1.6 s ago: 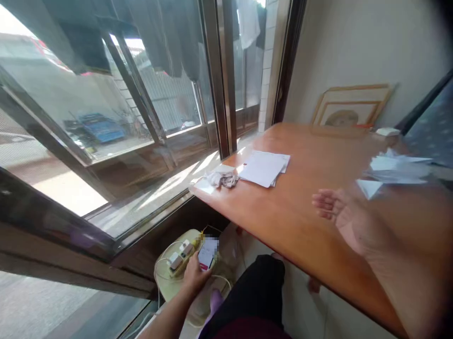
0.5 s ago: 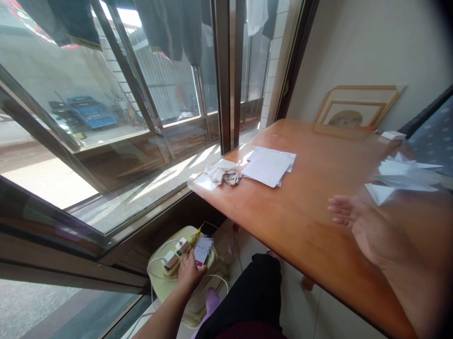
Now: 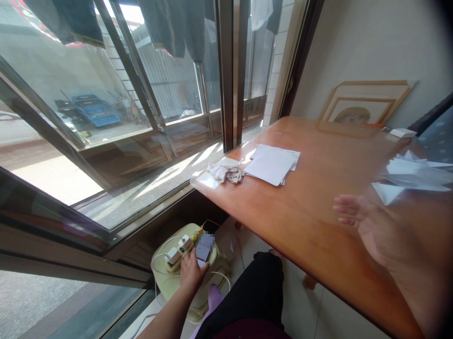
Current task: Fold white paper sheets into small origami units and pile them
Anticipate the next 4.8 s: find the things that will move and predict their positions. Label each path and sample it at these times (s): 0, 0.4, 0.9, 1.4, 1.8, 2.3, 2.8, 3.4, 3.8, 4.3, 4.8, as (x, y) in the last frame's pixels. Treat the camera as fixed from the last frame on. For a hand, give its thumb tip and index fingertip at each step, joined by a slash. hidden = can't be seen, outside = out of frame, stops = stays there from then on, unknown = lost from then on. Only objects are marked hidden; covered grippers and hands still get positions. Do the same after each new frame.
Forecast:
left hand: (206, 262)/(193, 249) (205, 262)/(194, 250) (205, 262)/(193, 250) (204, 262)/(193, 251) (204, 261)/(192, 252) (201, 271)/(186, 256) (196, 282)/(194, 273) (206, 280)/(205, 277) (195, 294)/(200, 294) (202, 304)/(205, 306) (291, 252)/(300, 250)
right hand: (359, 201)/(345, 200) (359, 201)/(345, 201) (359, 201)/(346, 200) (359, 201)/(346, 200) (361, 201)/(348, 200) (361, 201)/(347, 200) (360, 200)/(347, 200) (361, 201)/(347, 201) (360, 200)/(347, 200) (364, 199)/(351, 199) (364, 196)/(353, 209)

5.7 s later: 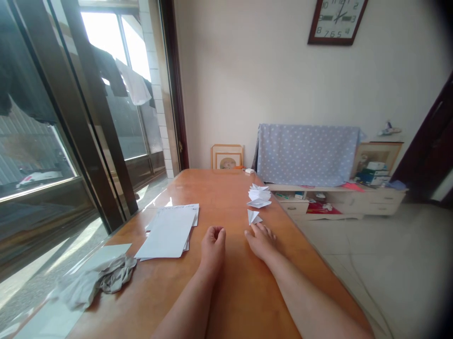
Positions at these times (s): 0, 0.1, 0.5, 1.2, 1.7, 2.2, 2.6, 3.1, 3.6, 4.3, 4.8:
folded white printed paper: (253, 217) (253, 217) (251, 213) (243, 219) (241, 229) (242, 235) (241, 235) (241, 240) (247, 239) (252, 248) (243, 241)
left hand: (225, 230)/(224, 233) (225, 230)/(225, 233) (228, 231)/(228, 234) (229, 230)/(225, 224) (238, 230)/(233, 224) (240, 232)/(236, 225) (241, 231)/(238, 227) (237, 231)/(235, 230) (245, 239)/(246, 239) (248, 243)/(253, 245) (241, 243)/(244, 237)
right hand: (248, 231)/(252, 224) (248, 231)/(251, 223) (239, 224)/(247, 217) (245, 222)/(241, 222) (256, 225)/(248, 227) (255, 229)/(249, 230) (255, 227)/(249, 236) (251, 231)/(246, 234) (254, 230)/(251, 225) (256, 232)/(254, 223) (253, 233)/(255, 228)

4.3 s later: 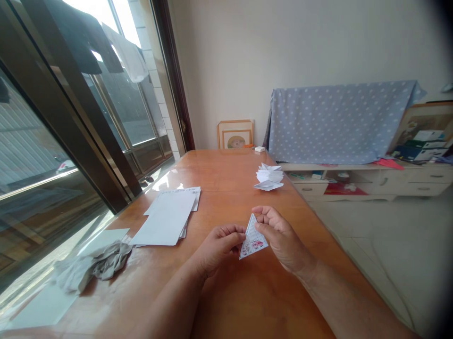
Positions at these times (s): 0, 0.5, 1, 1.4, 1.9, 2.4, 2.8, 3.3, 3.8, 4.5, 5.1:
folded white printed paper: (253, 240) (244, 231) (244, 227) (242, 227) (243, 225) (243, 224) (243, 225) (243, 227) (243, 227) (245, 234) (243, 219)
left hand: (247, 237)/(254, 239) (240, 235)/(244, 228) (241, 234)/(244, 223) (239, 233)/(241, 226) (242, 227)/(239, 220) (242, 225)/(242, 224) (244, 228)/(242, 226) (241, 222)/(242, 229) (236, 219)/(241, 226) (240, 223)/(243, 227) (223, 213)/(224, 213)
right hand: (257, 224)/(256, 213) (254, 225)/(257, 219) (246, 229)/(250, 234) (250, 231)/(254, 240) (256, 228)/(251, 221) (256, 227)/(251, 218) (251, 223)/(251, 230) (251, 224)/(250, 231) (244, 232)/(245, 239) (250, 224)/(248, 229) (262, 213)/(258, 215)

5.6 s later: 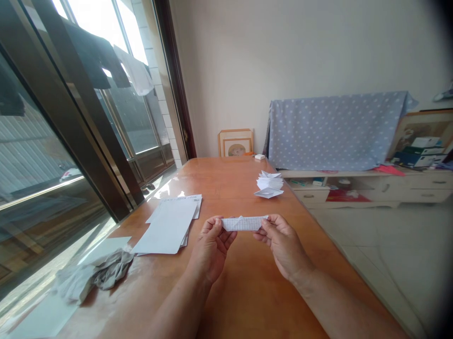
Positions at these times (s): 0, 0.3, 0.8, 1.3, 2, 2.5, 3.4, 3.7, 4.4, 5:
left hand: (223, 219)/(220, 222) (224, 220)/(219, 224) (225, 220)/(224, 225) (243, 230)/(245, 237) (243, 232)/(243, 243) (242, 230)/(241, 244) (241, 231)/(241, 241) (242, 232)/(241, 245) (233, 225)/(241, 238) (243, 233)/(245, 243)
right hand: (264, 219)/(263, 223) (262, 220)/(262, 222) (254, 226)/(247, 232) (254, 226)/(247, 235) (253, 229)/(248, 241) (251, 232)/(247, 240) (265, 219)/(261, 227) (254, 227)/(251, 240) (253, 230)/(254, 244) (251, 233)/(250, 244)

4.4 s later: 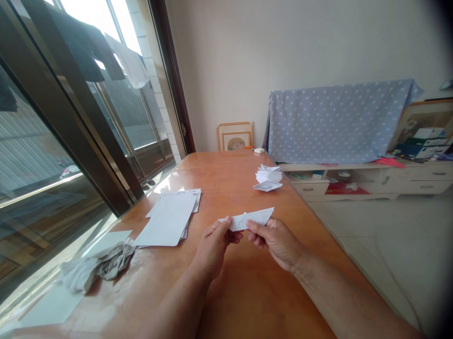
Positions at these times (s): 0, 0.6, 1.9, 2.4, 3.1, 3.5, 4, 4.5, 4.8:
folded white printed paper: (246, 219) (243, 221) (241, 220) (240, 221) (240, 221) (237, 219) (238, 219) (239, 217) (241, 216)
left hand: (231, 218)/(239, 230) (241, 225)/(243, 234) (222, 214)/(229, 227) (233, 222)/(234, 233) (232, 222)/(233, 224) (230, 222)/(229, 222) (234, 223)/(231, 225) (236, 223)/(233, 225) (236, 224)/(236, 225)
right hand: (251, 222)/(251, 235) (249, 225)/(247, 235) (261, 212)/(255, 220) (256, 216)/(249, 226) (257, 215)/(248, 214) (248, 226)/(241, 214) (248, 231)/(247, 224) (248, 229)/(249, 234) (249, 227)/(251, 234)

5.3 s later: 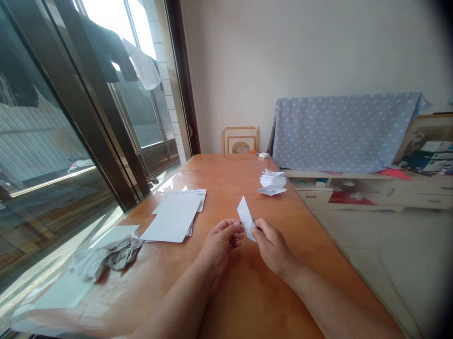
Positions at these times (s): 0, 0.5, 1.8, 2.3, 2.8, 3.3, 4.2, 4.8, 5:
folded white printed paper: (246, 219) (249, 222) (249, 229) (250, 228) (249, 226) (242, 221) (239, 222) stops
white paper boat with red marks: (271, 191) (271, 191) (271, 191) (271, 191) (271, 191) (271, 191) (268, 190) (261, 201) (263, 200)
left hand: (242, 225)/(239, 226) (240, 223)/(241, 227) (243, 229)/(240, 235) (244, 231)/(239, 236) (244, 227)/(241, 231) (235, 223)/(232, 225) (231, 221)/(230, 224) stops
right hand: (254, 228)/(255, 235) (255, 227)/(255, 234) (252, 228)/(249, 232) (254, 227)/(253, 232) (253, 225)/(252, 227) (255, 214)/(254, 212) (278, 190)/(277, 188) (268, 201)/(270, 203) (268, 200)/(270, 201)

